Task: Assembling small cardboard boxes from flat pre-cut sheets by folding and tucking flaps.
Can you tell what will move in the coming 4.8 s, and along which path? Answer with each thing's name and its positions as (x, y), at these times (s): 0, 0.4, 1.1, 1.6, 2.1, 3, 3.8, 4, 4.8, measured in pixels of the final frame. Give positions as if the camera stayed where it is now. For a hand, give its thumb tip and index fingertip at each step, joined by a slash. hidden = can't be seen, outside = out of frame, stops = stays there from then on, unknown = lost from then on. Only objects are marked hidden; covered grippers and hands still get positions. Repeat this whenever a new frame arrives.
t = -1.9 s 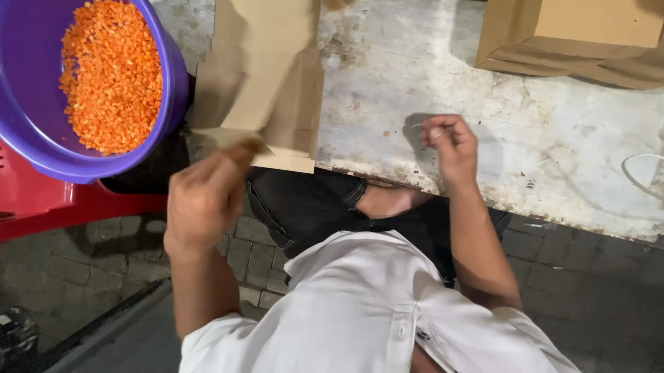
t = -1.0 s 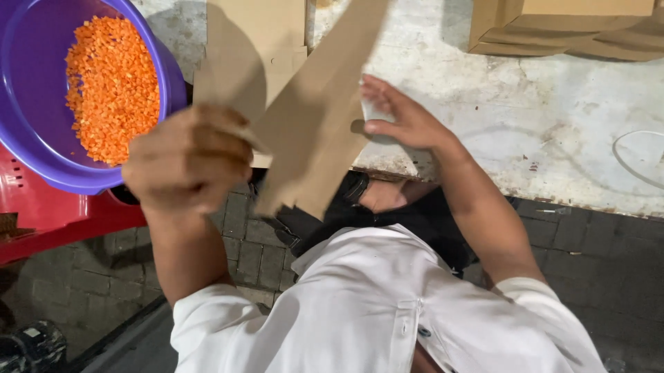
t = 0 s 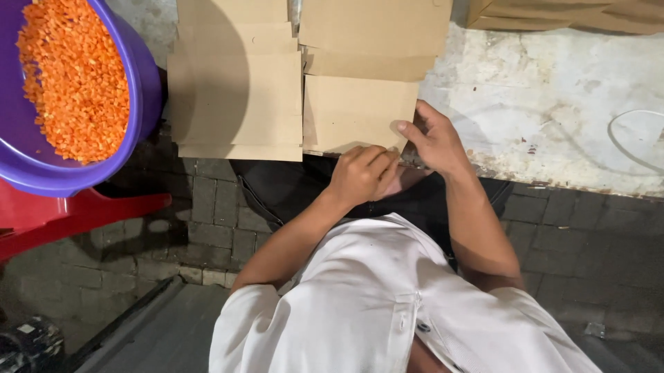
brown cardboard box blank: (368, 57) (368, 67) stops
left hand: (398, 159)/(394, 159) (382, 148)/(384, 148) (388, 153)/(391, 143) (392, 160)/(390, 140) (394, 150)/(391, 144) (392, 141)/(390, 134) (390, 142)/(387, 130) (389, 143)/(388, 132) (392, 141)/(394, 128)
right hand: (396, 124)/(394, 108) (397, 139)/(402, 113) (401, 147)/(411, 114) (401, 147)/(410, 116) (404, 143)/(414, 118) (396, 146)/(404, 126) (391, 147)/(401, 135) (391, 147)/(400, 137) (395, 141)/(401, 137)

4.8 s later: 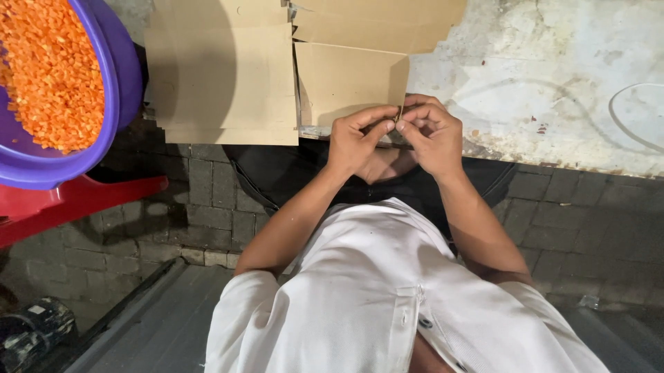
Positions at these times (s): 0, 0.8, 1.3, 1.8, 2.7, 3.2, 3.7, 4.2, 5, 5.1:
brown cardboard box blank: (365, 41) (365, 38) (367, 40) (358, 39) (360, 36) (359, 35) (360, 37) (384, 19) (393, 25) (389, 33)
left hand: (394, 123)/(396, 108) (387, 115)/(378, 113) (391, 116)/(382, 113) (397, 112)/(385, 107) (407, 100)/(397, 94) (402, 102)/(397, 102) (316, 132)/(299, 121) (347, 135)/(326, 107) (368, 144)/(366, 137) (372, 139)/(371, 135)
right hand: (398, 122)/(404, 117) (402, 121)/(405, 116) (399, 120)/(413, 111) (411, 109)/(414, 110) (412, 107)/(416, 108) (416, 97)/(420, 90) (423, 95)/(428, 86) (357, 148)/(361, 130) (388, 141)/(393, 138) (394, 141)/(395, 134)

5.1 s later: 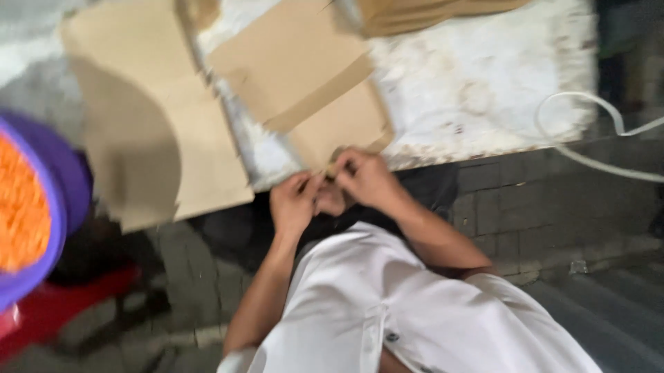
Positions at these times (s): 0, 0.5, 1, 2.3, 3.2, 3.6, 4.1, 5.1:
brown cardboard box blank: (306, 88) (326, 94) (326, 95) (307, 79) (302, 97) (254, 137) (257, 123) (274, 91)
left hand: (320, 178)/(318, 175) (319, 172)/(321, 174) (321, 170)/(322, 169) (331, 172)/(325, 168) (267, 177)/(263, 187) (165, 171)/(180, 159) (147, 59)/(178, 57) (311, 144)/(311, 144)
right hand: (339, 174)/(338, 168) (335, 168)/(336, 164) (334, 171)/(332, 161) (336, 167)/(331, 168) (383, 142)/(390, 139) (365, 136)/(383, 109) (346, 98)/(346, 43) (334, 136)/(335, 117)

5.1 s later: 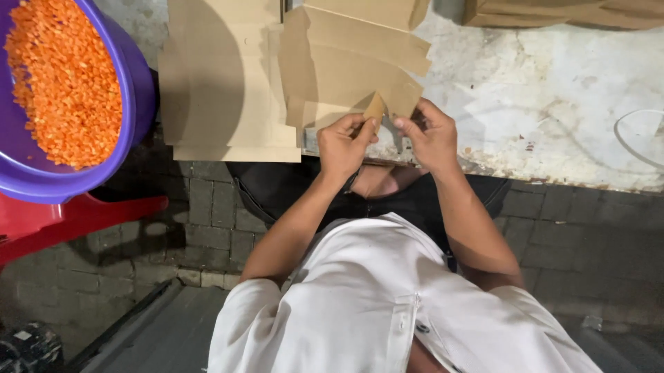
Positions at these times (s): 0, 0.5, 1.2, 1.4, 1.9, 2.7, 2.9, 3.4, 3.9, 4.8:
brown cardboard box blank: (353, 57) (353, 56) (331, 35) (328, 38) (332, 39) (386, 44) (390, 48) (383, 55) (364, 59) (362, 65)
left hand: (374, 120)/(374, 120) (384, 121)/(386, 109) (391, 118)/(388, 102) (385, 114)/(383, 99) (384, 108)/(387, 106) (386, 121)/(394, 118) (452, 111)/(421, 98) (410, 80)/(415, 81) (403, 86)/(406, 87) (417, 103)/(420, 92)
right hand: (397, 119)/(404, 100) (399, 116)/(406, 94) (399, 114)/(403, 91) (400, 119)/(398, 101) (392, 114)/(399, 114) (400, 125)/(427, 92) (394, 135)/(423, 102) (434, 117)/(430, 108) (428, 91)/(421, 95) (426, 96)/(419, 96)

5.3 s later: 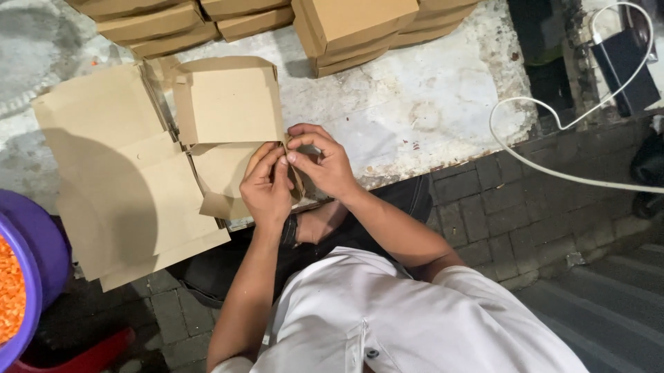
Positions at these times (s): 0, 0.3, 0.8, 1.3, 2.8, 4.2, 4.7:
brown cardboard box blank: (237, 137) (238, 143) (278, 141) (268, 138) (318, 164) (354, 192) (350, 192)
left hand: (279, 158)/(280, 149) (284, 166)/(296, 153) (225, 172)/(211, 162) (206, 180)/(195, 168) (270, 180)/(270, 179) (317, 215)/(299, 204) (306, 202)/(306, 187)
right hand: (287, 155)/(289, 144) (285, 161)/(286, 147) (315, 149)/(314, 138) (321, 133)/(332, 122) (293, 165)/(293, 185) (355, 150)/(357, 151) (299, 172)/(305, 167)

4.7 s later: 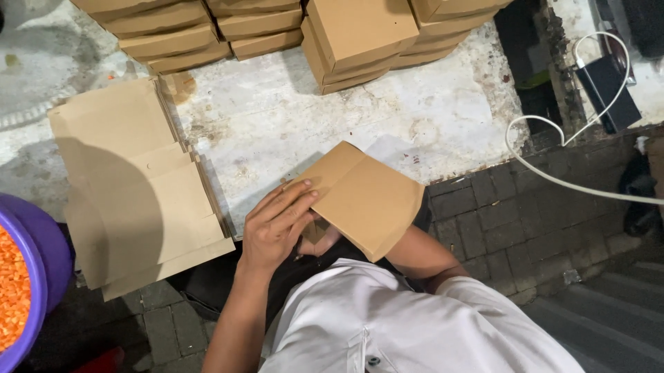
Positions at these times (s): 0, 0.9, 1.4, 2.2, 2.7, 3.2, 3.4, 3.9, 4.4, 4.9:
brown cardboard box blank: (358, 200) (253, 126) (279, 126) (307, 124) (333, 163) (306, 167) (280, 157) (268, 151) (259, 136) (282, 154)
left hand: (317, 208)/(318, 193) (283, 193)/(266, 199) (272, 192)/(268, 189) (278, 187)/(275, 184) (286, 189)/(284, 193) (281, 186)/(274, 189) (259, 192)/(252, 201) (236, 183)/(228, 184) (213, 144)/(203, 121) (234, 183)/(249, 170)
right hand: (309, 180)/(314, 176) (288, 201)/(285, 194) (292, 188)/(297, 190) (291, 185)/(292, 187) (293, 195)/(292, 193) (300, 210)/(298, 199) (320, 172)/(317, 156) (312, 197)/(317, 133) (314, 171)/(319, 142) (323, 157)/(336, 150)

